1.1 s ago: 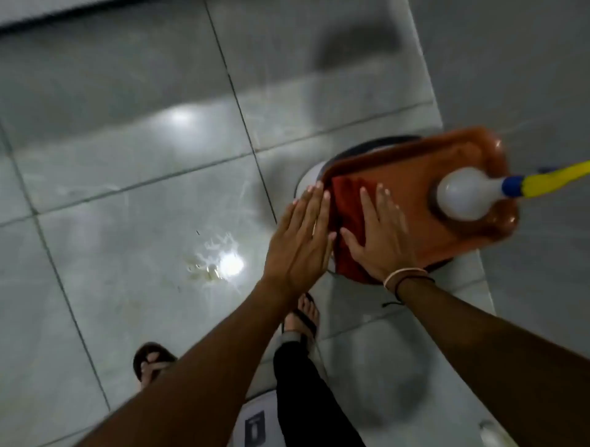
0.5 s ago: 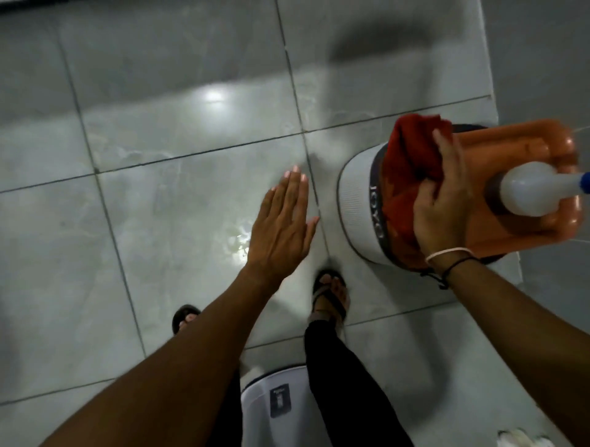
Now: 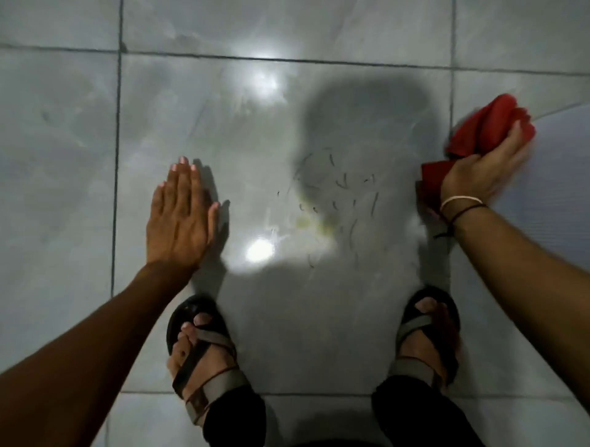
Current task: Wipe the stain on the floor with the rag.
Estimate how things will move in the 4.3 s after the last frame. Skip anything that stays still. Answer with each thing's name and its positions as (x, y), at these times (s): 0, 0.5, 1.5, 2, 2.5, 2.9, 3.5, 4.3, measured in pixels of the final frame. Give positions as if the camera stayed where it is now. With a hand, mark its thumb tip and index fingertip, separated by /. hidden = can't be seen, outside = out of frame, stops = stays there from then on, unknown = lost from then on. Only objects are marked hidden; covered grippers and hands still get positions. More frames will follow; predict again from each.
red rag: (479, 143) (408, 128) (310, 175) (381, 95) (344, 150) (292, 309) (289, 299) (321, 181)
left hand: (215, 201)/(188, 165) (209, 214)/(193, 181) stops
right hand: (474, 171)/(517, 128) (405, 126)/(428, 97) (311, 189)/(298, 158) (370, 90)/(386, 59) (339, 154)/(335, 124) (295, 318)/(274, 306) (292, 310)/(269, 292) (321, 191)/(310, 164)

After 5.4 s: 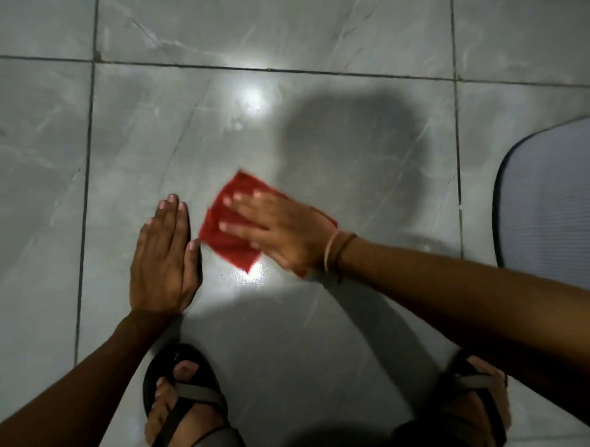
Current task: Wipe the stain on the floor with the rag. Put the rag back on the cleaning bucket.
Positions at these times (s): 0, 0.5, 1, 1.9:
red rag: (254, 223) (290, 94) (317, 235) outside
left hand: (190, 242)/(175, 206) (191, 242)/(177, 205) (190, 240)/(175, 204) (394, 287)/(333, 195)
right hand: (253, 235)/(229, 216) (275, 99)/(272, 59) (308, 250)/(307, 211) (583, 435)/(521, 362)

